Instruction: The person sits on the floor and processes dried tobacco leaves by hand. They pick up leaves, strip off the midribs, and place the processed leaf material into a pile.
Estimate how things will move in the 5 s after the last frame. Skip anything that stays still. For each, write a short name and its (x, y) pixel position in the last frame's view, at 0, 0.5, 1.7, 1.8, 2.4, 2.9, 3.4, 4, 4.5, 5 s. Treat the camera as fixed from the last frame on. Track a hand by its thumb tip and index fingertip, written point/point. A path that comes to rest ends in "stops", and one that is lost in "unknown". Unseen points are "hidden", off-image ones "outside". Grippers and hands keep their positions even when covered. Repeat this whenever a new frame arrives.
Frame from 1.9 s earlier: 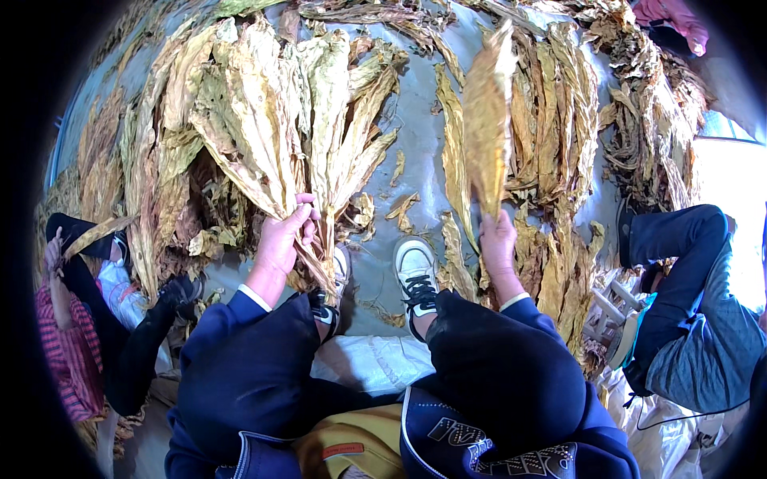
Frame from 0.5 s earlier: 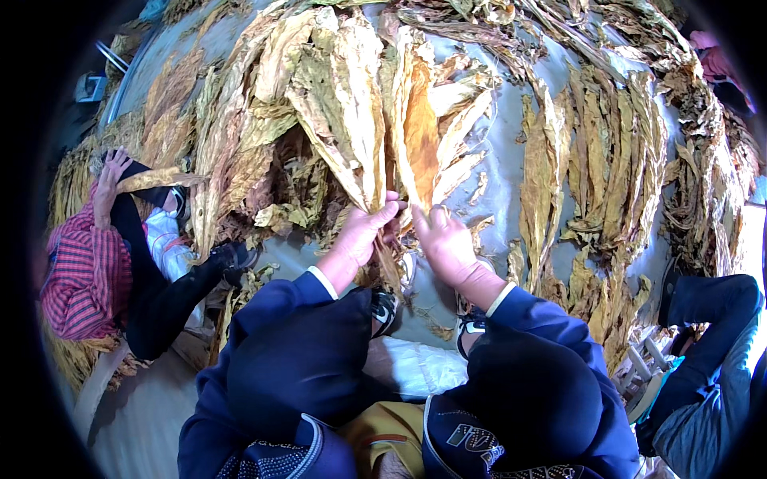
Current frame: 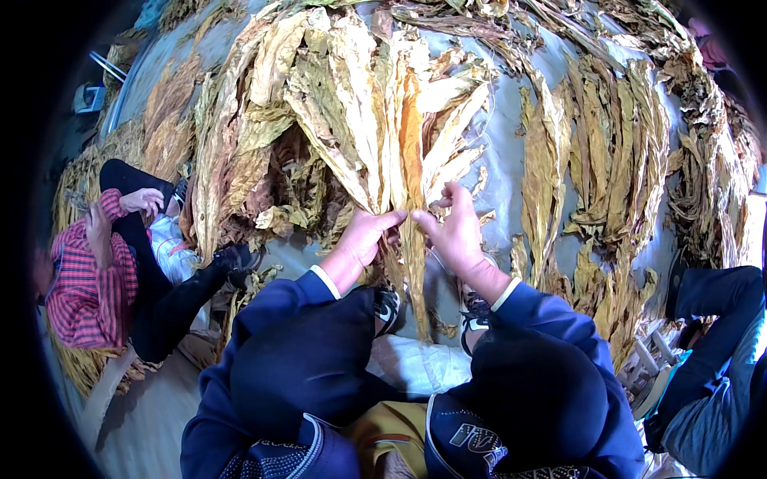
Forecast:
fanned bunch of dried tobacco leaves: (344, 126) (348, 131) (350, 122) (350, 123) (347, 123) (346, 126) (332, 109) (352, 105) (379, 110) (364, 110)
broad orange and cream tobacco leaf: (410, 162) (430, 184) (426, 195) (426, 195) (404, 173) (412, 173) (411, 126) (371, 233) (386, 240) (366, 246)
left hand: (405, 211)/(404, 196) (398, 215)/(400, 198) (396, 203)/(396, 194) (394, 202)/(394, 193) (379, 198)/(380, 190) (391, 200)/(396, 190) (363, 178)/(383, 173) (378, 172)/(398, 167) (360, 183)/(389, 183) (361, 192)/(378, 190)
right hand: (419, 216)/(445, 188) (447, 201)/(445, 186) (445, 197)/(439, 182) (448, 197)/(443, 182) (586, 178)/(584, 168) (424, 260)/(422, 246) (482, 253)/(467, 232) (486, 204)/(491, 174) (467, 166)/(464, 161) (524, 145)/(530, 141)

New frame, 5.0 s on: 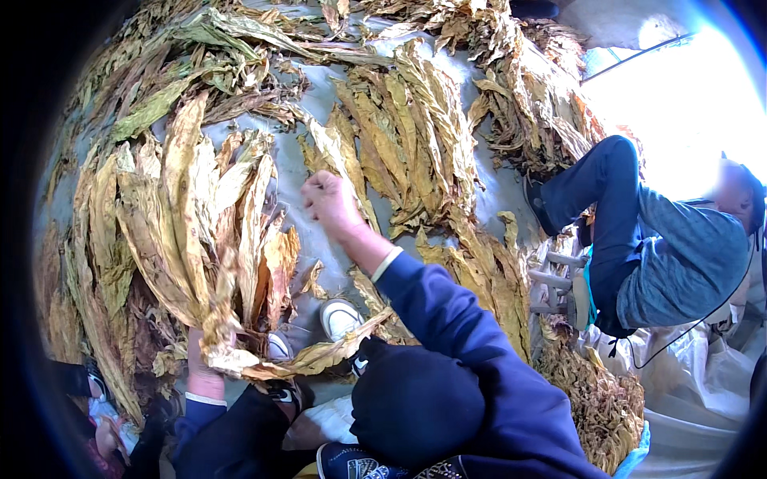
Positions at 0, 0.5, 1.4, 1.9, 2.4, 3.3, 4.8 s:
fanned bunch of dried tobacco leaves: (174, 239) (134, 280) (144, 261) (162, 266) (170, 262) (175, 260) (179, 268)
broad orange and cream tobacco leaf: (228, 353) (212, 323) (344, 184) (336, 185) stops
narrow pale tobacco leaf: hidden (236, 246) (236, 246) (236, 246) (236, 246) (266, 223) (269, 220)
left hand: (204, 310)/(216, 301) (167, 300)/(174, 288) (195, 298)/(199, 287) (206, 300)/(212, 294) (218, 303)/(221, 295) (219, 310)/(221, 312) (226, 305)/(225, 302)
right hand: (301, 196)/(304, 190) (333, 341)/(319, 322) (372, 241)/(378, 227) (273, 291)/(260, 275) (286, 276)/(288, 271) (268, 283)/(269, 278) (302, 289)/(296, 280)

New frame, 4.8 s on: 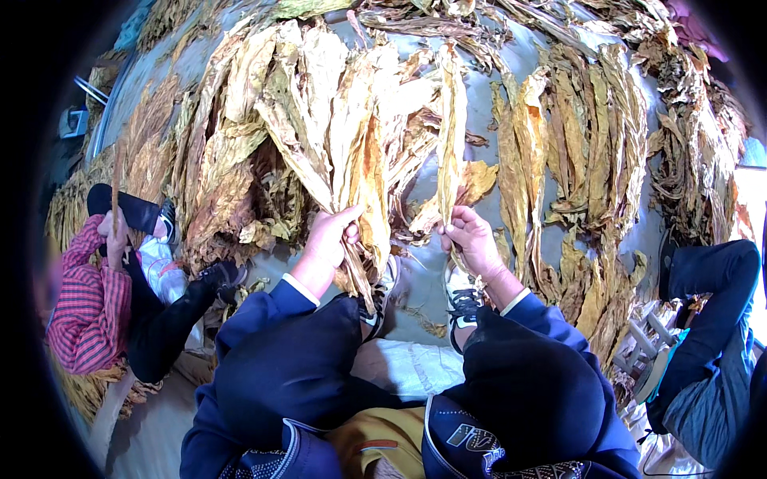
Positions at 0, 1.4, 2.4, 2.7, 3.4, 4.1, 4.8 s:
fanned bunch of dried tobacco leaves: (321, 150) (327, 151) hidden hidden outside hidden (229, 84)
narrow pale tobacco leaf: (451, 144) (524, 155) hidden hidden hidden hidden hidden
golden yellow tobacco leaf: (374, 180) (390, 189) (642, 286) (632, 342) hidden hidden hidden
large golden-brown tobacco leaf: hidden hidden hidden hidden outside hidden (287, 23)
left hand: (357, 206)/(357, 202) (371, 217)/(375, 214) (173, 109)/(218, 68) unknown
right hand: (445, 226)/(443, 213) (457, 229)/(460, 213) (616, 338)/(616, 331) (615, 375)/(615, 372) (581, 373)/(592, 370) unknown

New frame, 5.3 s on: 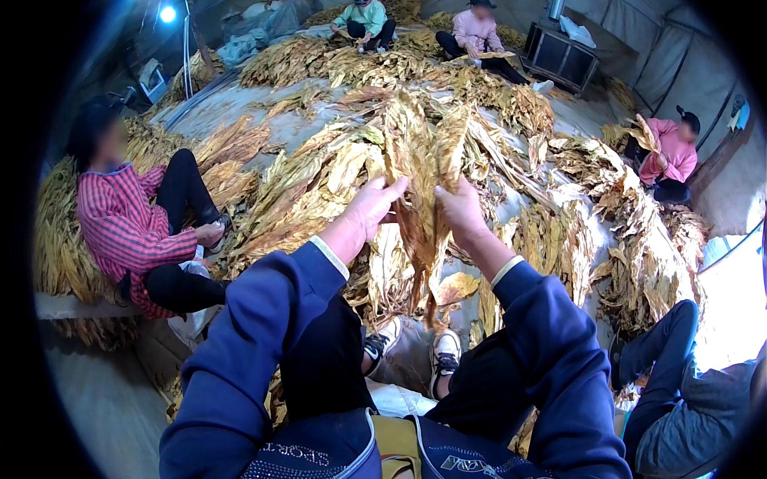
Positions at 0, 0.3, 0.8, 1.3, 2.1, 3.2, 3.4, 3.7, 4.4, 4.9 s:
fanned bunch of dried tobacco leaves: (411, 174) (387, 152) hidden hidden hidden hidden hidden hidden hidden hidden
large golden-brown tobacco leaf: (440, 174) (405, 157) (404, 187) (407, 184) (409, 176) (408, 214) (419, 187) (412, 192) (381, 169) (383, 186)
reddish-brown tobacco leaf: hidden hidden hidden (385, 260) (374, 232) (364, 257) (390, 253) (392, 264) hidden hidden
left hand: (408, 177)/(408, 183) (411, 177)/(414, 184) (395, 173)/(395, 171) (401, 176)/(399, 174) (377, 164)/(377, 176) (395, 175)/(389, 162) (401, 170)/(394, 160) (402, 174)/(402, 158) (355, 148)/(363, 144) (350, 158)/(351, 155)
right hand: (433, 187)/(437, 176) (406, 216)/(415, 183) (423, 198)/(426, 201) (418, 197)/(422, 197) (437, 174)/(440, 171) (432, 181)/(433, 183) (445, 165)/(445, 163) (435, 174)/(437, 174) (415, 234)/(409, 235) (457, 246)/(452, 241)

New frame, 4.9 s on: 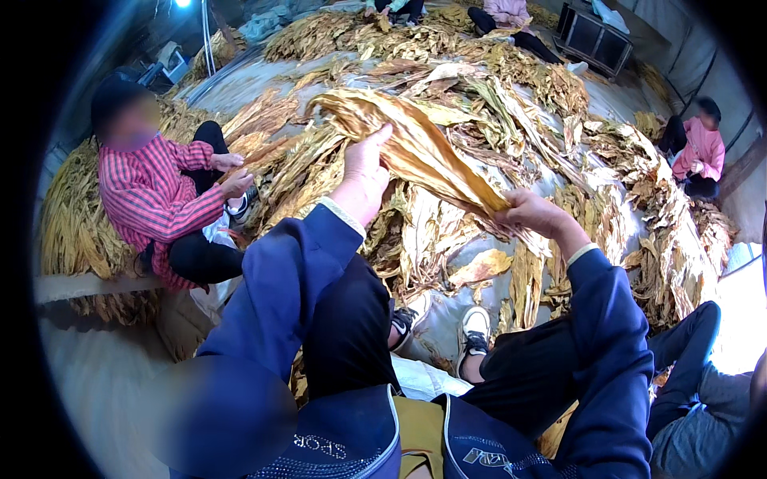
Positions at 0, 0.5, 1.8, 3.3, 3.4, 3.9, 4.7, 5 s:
large golden-brown tobacco leaf: (419, 153) (449, 173) (649, 188) (608, 232) stops
bundle of pale yellow tobacco leaves: (526, 281) (526, 281) (526, 281) (526, 281) (526, 281) (530, 253) (552, 253) (524, 255)
left hand: (386, 123)/(386, 120) (377, 117)/(374, 114) (385, 130)/(390, 126) (427, 142)/(435, 140) (428, 144)/(435, 141) (428, 235)/(433, 239) stops
right hand: (495, 219)/(490, 214) (543, 240)/(538, 235) (631, 261)/(628, 263) (560, 274)/(563, 272) (552, 276)/(555, 274) (528, 289)/(534, 291) (539, 292)/(541, 287) (509, 306)/(523, 305)

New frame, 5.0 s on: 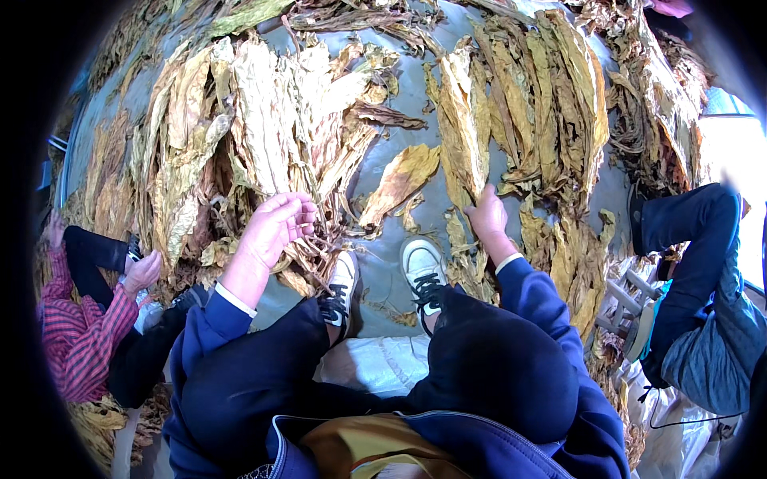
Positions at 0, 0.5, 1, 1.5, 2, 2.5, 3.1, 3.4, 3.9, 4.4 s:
bundle of pale yellow tobacco leaves: (464, 126) (512, 130) (467, 80) (262, 143) (263, 158) (258, 160) (258, 155) (255, 159) (249, 159) (216, 136)
left hand: (297, 201)/(308, 198) (302, 199)/(313, 197) (328, 191)/(337, 183) (309, 178)/(320, 147) (321, 189)/(334, 181) (310, 182)/(321, 178) (309, 177)/(315, 176) (312, 183)/(319, 190) (302, 177)/(311, 184) (282, 164)/(310, 165)
right hand: (466, 207)/(484, 199) (493, 195)/(497, 184) (470, 164)/(479, 158) (366, 232)/(370, 212) (365, 237)/(362, 217) (369, 249)/(362, 231) (370, 254)/(372, 229) (354, 252)/(356, 222) (366, 206)/(348, 220) (339, 229)/(331, 181)

